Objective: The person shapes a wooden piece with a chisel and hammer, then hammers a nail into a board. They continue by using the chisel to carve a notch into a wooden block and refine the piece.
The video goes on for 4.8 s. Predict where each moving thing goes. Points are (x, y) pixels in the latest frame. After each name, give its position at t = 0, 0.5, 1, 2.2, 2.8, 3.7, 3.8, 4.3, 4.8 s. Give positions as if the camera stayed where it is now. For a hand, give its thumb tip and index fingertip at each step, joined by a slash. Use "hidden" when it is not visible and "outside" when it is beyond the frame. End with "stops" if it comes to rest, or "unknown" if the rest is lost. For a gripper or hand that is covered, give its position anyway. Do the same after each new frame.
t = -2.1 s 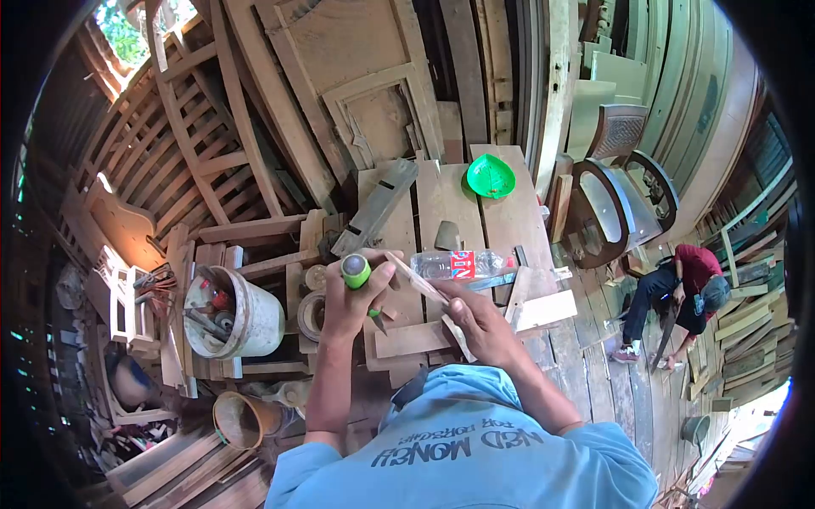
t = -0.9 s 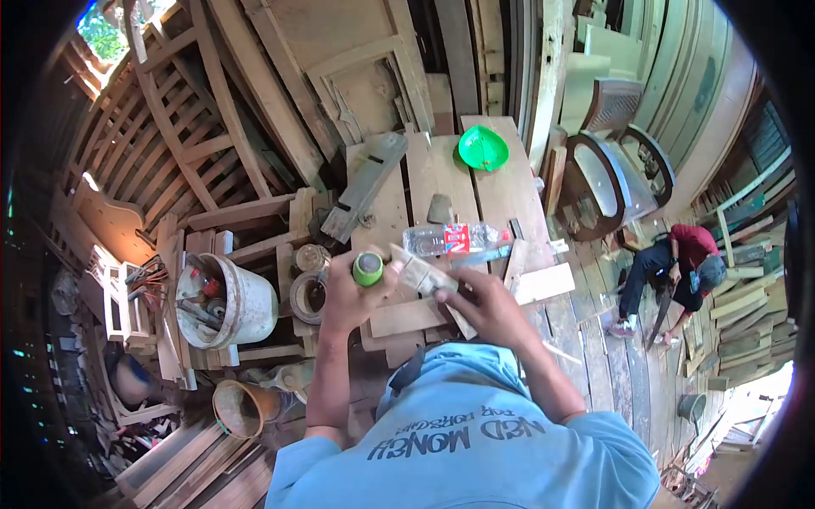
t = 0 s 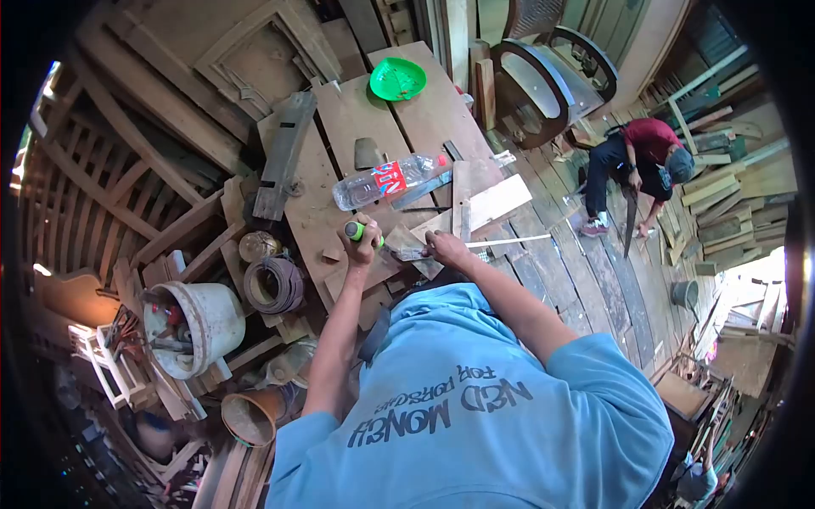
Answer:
green-handled chisel: (377, 242) (372, 246) (379, 246) (385, 249) (382, 252) (398, 238) (402, 237) (401, 245) (402, 251)
thin wooden stick with a flat blade end: (469, 244) (465, 236) (456, 228) (436, 257) stops
wooden mallet: (461, 201) (461, 201) (461, 201) (465, 192) (455, 152) (394, 260) (387, 263) (539, 194) (386, 245)
left hand: (372, 222)/(368, 234) (376, 231)/(369, 236) (380, 228)/(376, 239) (397, 237)/(390, 244) (395, 242)/(387, 250) (412, 238)/(399, 242) stops
right hand: (423, 250)/(431, 242) (424, 251)/(431, 243) (424, 249)/(432, 245) (441, 224)/(455, 208) (453, 189)/(463, 167) (445, 270)/(445, 255) (447, 276)/(448, 258) (450, 250)/(446, 245) (435, 263)/(442, 248)

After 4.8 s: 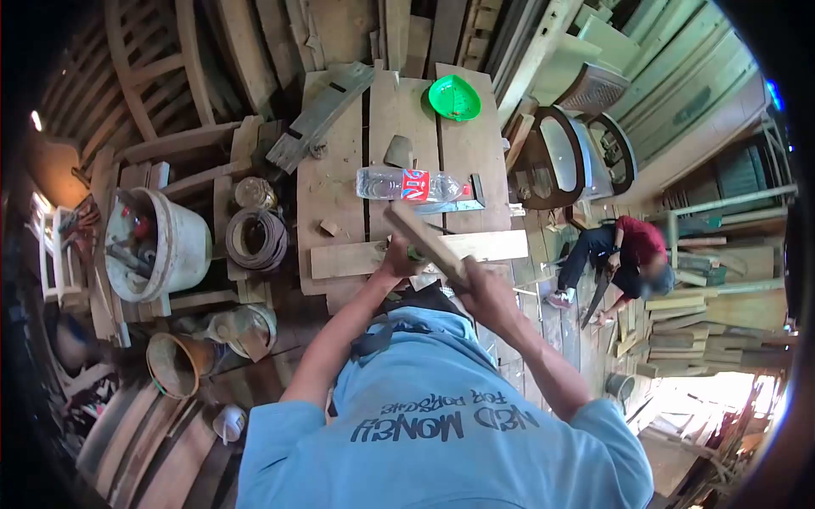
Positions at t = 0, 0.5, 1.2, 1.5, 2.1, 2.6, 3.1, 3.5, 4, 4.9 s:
green-handled chisel: (415, 256) (399, 244) (383, 235) (378, 238) (322, 255) (299, 260) (323, 239) stops
thin wooden stick with a flat blade end: (520, 291) (520, 291) (520, 291) (520, 291) (490, 277) (468, 284) (468, 281) (462, 276) (479, 291) (452, 295)
wooden mallet: (429, 246) (484, 181) (484, 231) (484, 238) (467, 247) stops
left hand: (432, 252)/(422, 245) (423, 245)/(411, 246) (407, 233)/(397, 241) (394, 225)/(389, 231) (304, 235)/(306, 243) (285, 236)/(288, 250) (302, 229)/(299, 236) (300, 243)/(270, 257) (372, 243)/(366, 266) (372, 258)/(369, 275)
right hand: (459, 280)/(468, 268) (477, 245)/(492, 223) (479, 241)/(491, 233) (482, 265)/(493, 249) (466, 266)/(479, 252) (465, 275)/(468, 273) (464, 290)/(467, 303) (461, 283)/(465, 295) (450, 291)/(457, 293) (459, 292)/(458, 294)

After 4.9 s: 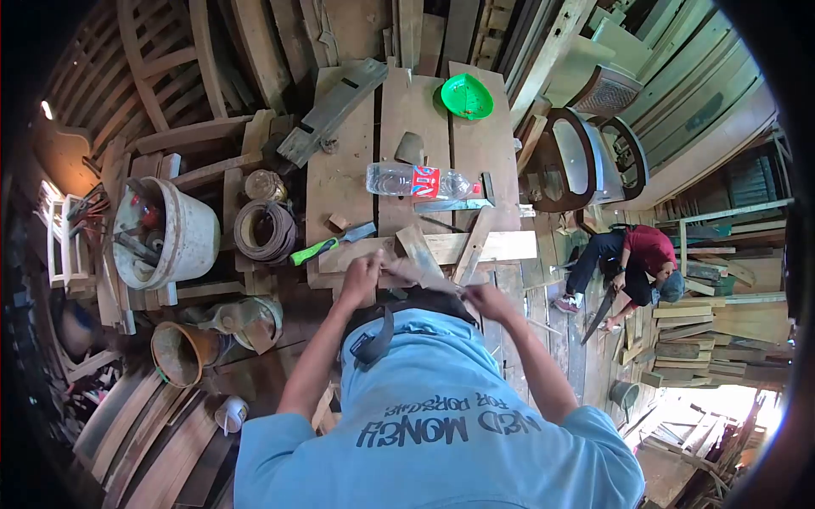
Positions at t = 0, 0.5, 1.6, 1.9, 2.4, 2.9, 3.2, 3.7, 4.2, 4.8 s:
thin wooden stick with a flat blade end: (452, 288) (527, 231) (521, 204) (525, 202) (507, 186) (495, 176) (502, 172) (509, 183) stops
left hand: (379, 254)/(376, 271) (357, 279)/(362, 289) (333, 335)/(339, 340) (336, 320)/(337, 325) (455, 284)/(447, 293) (342, 289)/(316, 305) (348, 274)/(318, 291) (356, 268)/(326, 292) stops
right hand: (465, 291)/(464, 293) (505, 226)/(501, 224) (496, 206)/(492, 209) (496, 205)/(493, 208) (473, 198)/(474, 200) (465, 204)/(468, 202) (472, 196)/(473, 196) (478, 202)/(480, 202) (482, 206)/(483, 205) (485, 203)/(484, 203)

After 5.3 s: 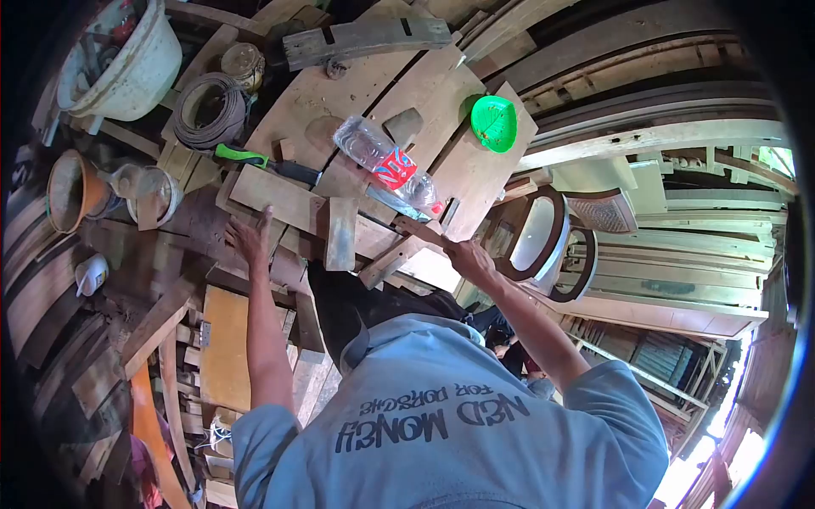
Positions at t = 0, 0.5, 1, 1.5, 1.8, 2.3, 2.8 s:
thin wooden stick with a flat blade end: (465, 255) (476, 228) (457, 250) (443, 217) (392, 228) (309, 236) (316, 251)
left hand: (273, 210)/(231, 216) (273, 213)/(233, 218) (274, 212)/(235, 221) (278, 213)/(237, 218) (272, 215)/(237, 219) (316, 355)/(313, 357) (260, 356)/(259, 354)
right hand: (447, 248)/(443, 241) (438, 224)/(438, 224) (445, 245)/(439, 233) (438, 218)/(441, 214) (390, 232)/(383, 216) (312, 241)/(294, 224) (323, 257)/(302, 239)

